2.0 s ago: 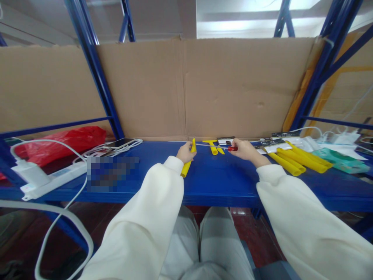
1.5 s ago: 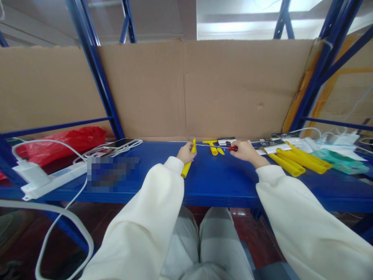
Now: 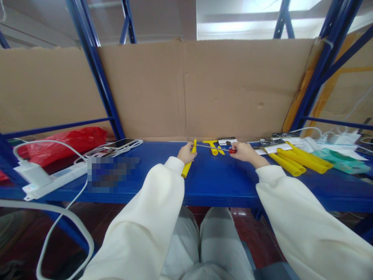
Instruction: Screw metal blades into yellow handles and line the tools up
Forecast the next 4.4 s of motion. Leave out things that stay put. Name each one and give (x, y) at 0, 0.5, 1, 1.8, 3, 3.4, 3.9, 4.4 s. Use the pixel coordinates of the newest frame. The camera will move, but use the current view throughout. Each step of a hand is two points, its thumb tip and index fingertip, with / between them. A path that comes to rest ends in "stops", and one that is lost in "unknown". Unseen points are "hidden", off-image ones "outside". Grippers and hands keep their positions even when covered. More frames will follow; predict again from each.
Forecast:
yellow T-shaped scraper handle: (189, 160) (189, 160) (189, 160) (189, 160) (189, 160) (189, 161) (193, 160) (199, 159)
red-handled screwdriver: (231, 151) (230, 152) (230, 152) (231, 151) (231, 151) (232, 154) (221, 160) (217, 157)
left hand: (196, 153)/(196, 145) (196, 154)/(195, 146) (196, 154)/(195, 145) (196, 153)/(195, 146) (196, 154)/(195, 146) (195, 153)/(195, 146) (200, 153)/(201, 144) (207, 157)/(213, 147)
right hand: (231, 153)/(232, 152) (231, 154)/(231, 153) (231, 155)/(231, 153) (231, 154)/(231, 153) (232, 155)/(232, 153) (234, 157)/(232, 155) (225, 162)/(220, 161) (213, 149)/(212, 151)

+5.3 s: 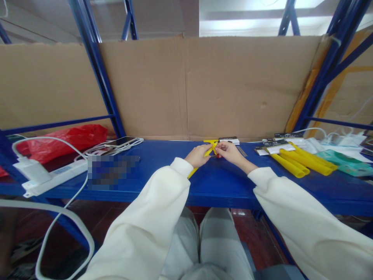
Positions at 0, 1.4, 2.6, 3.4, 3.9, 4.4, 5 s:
yellow T-shaped scraper handle: (202, 158) (203, 160) (192, 158) stops
red-handled screwdriver: (219, 156) hidden (220, 156) (231, 150) stops
left hand: (209, 156)/(215, 147) (214, 156)/(217, 148) (198, 152)/(198, 145) (194, 151)/(194, 143) stops
right hand: (212, 148)/(216, 149) (215, 147)/(215, 150) (223, 158)/(221, 158) (230, 152)/(229, 151) stops

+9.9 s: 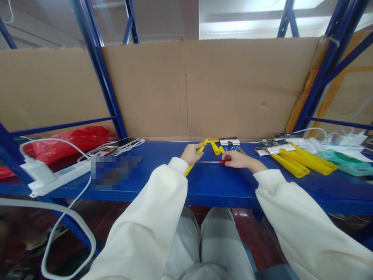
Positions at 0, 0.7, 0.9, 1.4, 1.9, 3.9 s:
yellow T-shaped scraper handle: (195, 158) (207, 155) (207, 155) (207, 155) (198, 157) (224, 152)
left hand: (201, 153)/(204, 143) (209, 156)/(217, 148) (209, 156)/(217, 148) (209, 155)/(215, 146) (204, 152)/(206, 143) (228, 144)/(229, 143)
right hand: (225, 163)/(221, 162) (214, 149)/(218, 152) (214, 150)/(218, 153) (216, 148)/(220, 152) (238, 149)/(236, 151) (244, 148)/(241, 148)

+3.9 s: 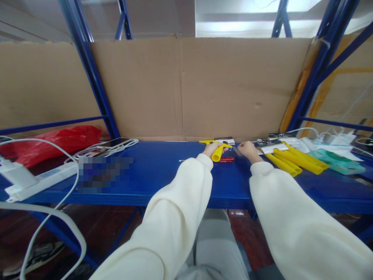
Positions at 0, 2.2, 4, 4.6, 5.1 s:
yellow T-shaped scraper handle: (219, 152) (196, 153) (203, 151) stops
left hand: (222, 144)/(224, 143) (200, 152)/(205, 142) (198, 156)/(208, 149) stops
right hand: (239, 148)/(236, 148) (219, 144)/(216, 144) (236, 151)/(240, 154) (236, 150)/(239, 156) (238, 154)/(240, 155)

